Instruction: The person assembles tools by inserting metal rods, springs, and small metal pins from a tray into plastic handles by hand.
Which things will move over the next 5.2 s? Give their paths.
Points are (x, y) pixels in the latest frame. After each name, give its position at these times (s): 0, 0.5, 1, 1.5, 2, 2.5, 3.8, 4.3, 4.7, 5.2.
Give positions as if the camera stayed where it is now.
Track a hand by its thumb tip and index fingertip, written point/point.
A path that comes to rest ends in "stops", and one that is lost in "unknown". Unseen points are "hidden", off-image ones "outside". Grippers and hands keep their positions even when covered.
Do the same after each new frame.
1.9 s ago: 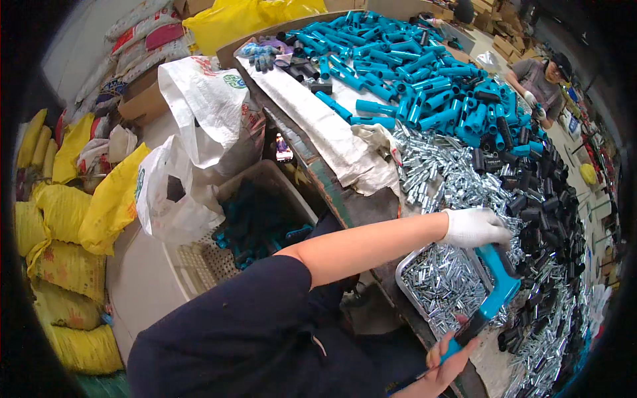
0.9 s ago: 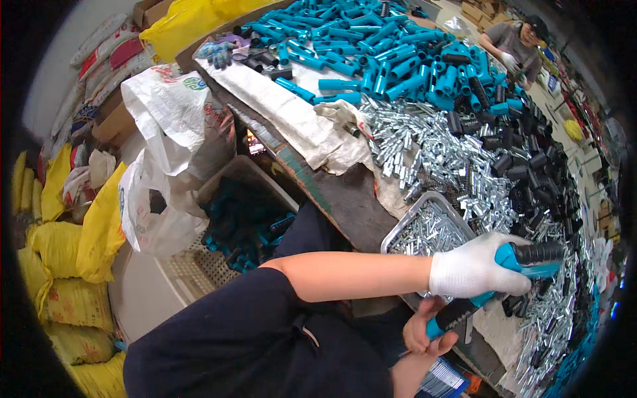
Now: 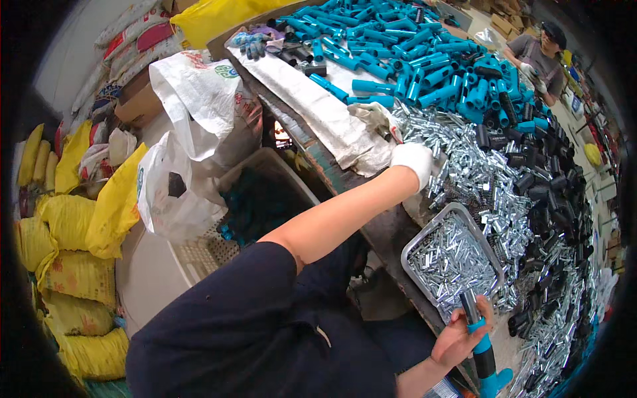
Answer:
teal and black pistol-grip tool: (483, 353) (476, 352) (481, 341) (482, 343) (479, 342) (481, 345) (493, 346) (407, 335) (387, 299) (371, 290)
short metal nozzle: hidden hidden (448, 275) (454, 292) (462, 291) (459, 293) hidden hidden hidden hidden
left hand: (423, 177)/(420, 168) (428, 193)/(420, 180) (449, 286)/(449, 277) (448, 291)/(461, 276) (456, 293)/(472, 283) (458, 299)/(486, 282) (423, 316)/(430, 311) (368, 292)/(371, 288) (384, 263)/(390, 256) (381, 266)/(386, 259)
right hand: (489, 328)/(483, 300) (470, 318)/(473, 297) (461, 314)/(471, 300) (466, 318)/(470, 304) (460, 309)/(462, 298) (464, 313)/(464, 302) (451, 316)/(457, 315) (418, 357)/(419, 344) (386, 308)/(397, 308) (369, 299)/(384, 294)

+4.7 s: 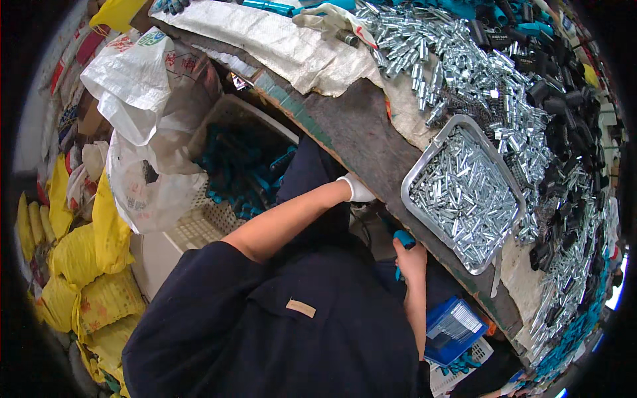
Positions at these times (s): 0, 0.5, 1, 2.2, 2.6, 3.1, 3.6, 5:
teal and black pistol-grip tool: (395, 231) (376, 223) hidden (374, 251) (302, 215) hidden hidden hidden
left hand: (385, 192)/(390, 182) (382, 195)/(386, 184) (392, 271)/(398, 256) (381, 268)/(382, 255) (292, 229)/(297, 211) (283, 135)/(285, 130) (365, 8)/(369, 8) (469, 177)/(454, 188)
right hand: (396, 241)/(408, 238) (376, 233)/(391, 225) (393, 244)/(399, 237) (394, 244)/(385, 235) (385, 217)/(368, 216) (399, 233)/(385, 230) (407, 245)/(397, 240) (499, 212)/(491, 202)

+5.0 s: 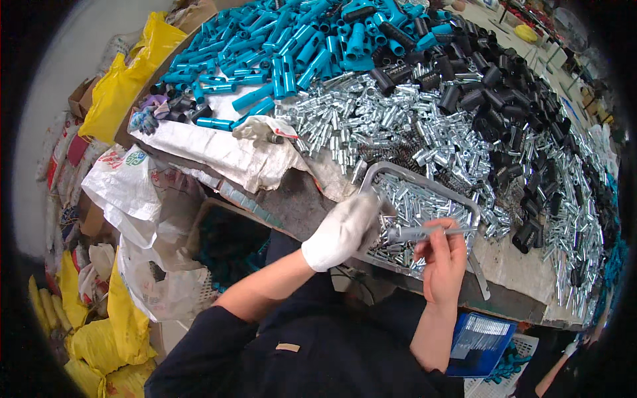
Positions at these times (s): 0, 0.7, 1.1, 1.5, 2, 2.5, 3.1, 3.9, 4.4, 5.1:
shiny metal barrel tube: (383, 204) (400, 245) (425, 264) (411, 230) (409, 229) (443, 239) (483, 226) (481, 223) (505, 232) (461, 268)
slim metal plunger pin: (428, 232) (416, 246) (433, 264) hidden hidden hidden hidden hidden hidden hidden
dark coil spring: hidden hidden hidden hidden (530, 196) (452, 251) (476, 257) (474, 270) (488, 257) (473, 290)
left hand: (383, 214)/(384, 226) (408, 256)/(405, 252) (414, 265)/(423, 249) (401, 242)/(402, 230) (405, 240)/(403, 223) (433, 267)/(427, 244) (465, 249)/(459, 233) (471, 242)/(476, 217) (493, 238)/(496, 224) (455, 265)/(456, 252)
right hand: (433, 228)/(423, 223) (444, 259)/(425, 235) (445, 253)/(439, 263) (521, 191)/(525, 179) (517, 198)/(521, 202) (462, 245)/(446, 250) (494, 246)/(470, 234) (468, 262)/(481, 248) (492, 262)/(503, 251) (463, 290)/(473, 275)

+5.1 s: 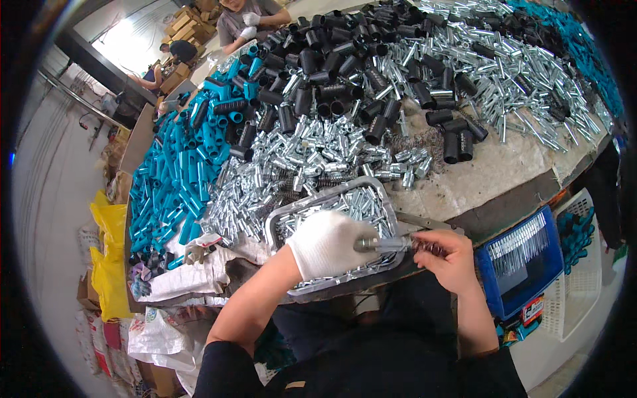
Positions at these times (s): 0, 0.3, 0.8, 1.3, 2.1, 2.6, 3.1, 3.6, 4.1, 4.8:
shiny metal barrel tube: (384, 244) (395, 283) (329, 236) (328, 235) (338, 239) (379, 261) (338, 261) (332, 266) (328, 263) (327, 259)
dark coil spring: (428, 246) (409, 285) hidden hidden hidden hidden hidden hidden hidden hidden
long metal rod: hidden hidden hidden hidden (503, 255) (446, 246) (379, 243) (378, 232) (374, 227) (367, 227)
left hand: (372, 247)/(367, 235) (382, 297)/(396, 261) (329, 248)/(332, 248) (328, 246)/(331, 249) (337, 252)/(335, 249) (380, 282)/(375, 273) (335, 277)/(335, 273) (328, 277)/(328, 272) (329, 271)/(319, 263) (326, 267)/(319, 256)
right hand: (416, 255)/(416, 234) (386, 295)/(385, 281) (504, 258)/(505, 257) (502, 258)/(506, 256) (504, 254)/(508, 254) (459, 247)/(452, 240) (394, 232)/(389, 225) (394, 217)/(388, 215) (387, 211)/(382, 208) (370, 222)/(366, 218)

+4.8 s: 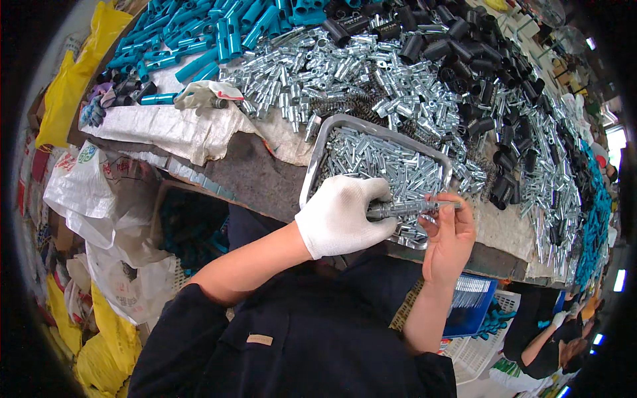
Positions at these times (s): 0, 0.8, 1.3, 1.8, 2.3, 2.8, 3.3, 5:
shiny metal barrel tube: (394, 210) (395, 211) (386, 198) (392, 196) (379, 204) (391, 199) (398, 227) hidden
long metal rod: (440, 205) (424, 210) hidden hidden hidden hidden hidden hidden
teal slotted plastic sleeve: (261, 27) (261, 27) (261, 27) (261, 27) (258, 28) (428, 156) (447, 235) (373, 189)
left hand: (391, 218)/(381, 200) (387, 225)/(377, 209) (376, 208)/(371, 195) (378, 207)/(370, 199) (385, 208)/(374, 202) (381, 205)/(368, 202) (385, 229)/(373, 226) (366, 205)/(361, 190)
right hand: (450, 203)/(443, 196) (432, 206)/(416, 194) (440, 191)/(431, 172) (374, 58)/(377, 33) (274, 42)/(266, 36) (449, 151)/(464, 130) (469, 231)/(465, 224) (390, 198)/(396, 198)

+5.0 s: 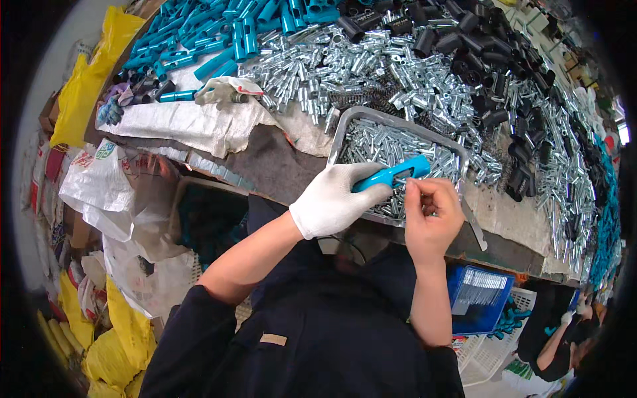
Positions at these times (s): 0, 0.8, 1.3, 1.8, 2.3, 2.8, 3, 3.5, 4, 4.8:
shiny metal barrel tube: hidden hidden (427, 253) (414, 257) (418, 259) (422, 260) (420, 263) (428, 240) hidden hidden
teal slotted plastic sleeve: (392, 176) (432, 194) (460, 201) (429, 201) (434, 199) (441, 203) (443, 195) (475, 185) (483, 185) hidden
small metal pin: hidden hidden hidden hidden hidden (421, 185) (441, 192) hidden hidden hidden
left hand: (385, 193)/(380, 179) (417, 210)/(413, 188) (399, 184)/(401, 181) (422, 197)/(417, 185) (421, 197)/(414, 191) (411, 187)/(408, 182) (433, 193)/(427, 193) (445, 218)/(422, 205) (455, 226)/(435, 231) (343, 34)/(336, 39)
right hand: (409, 187)/(415, 186) (438, 200)/(429, 184) (474, 205)/(453, 187) (440, 204)/(427, 191) (441, 203)/(431, 188) (456, 199)/(433, 182) (456, 196)/(430, 175) (482, 203)/(452, 186) (483, 194)/(465, 177) unknown

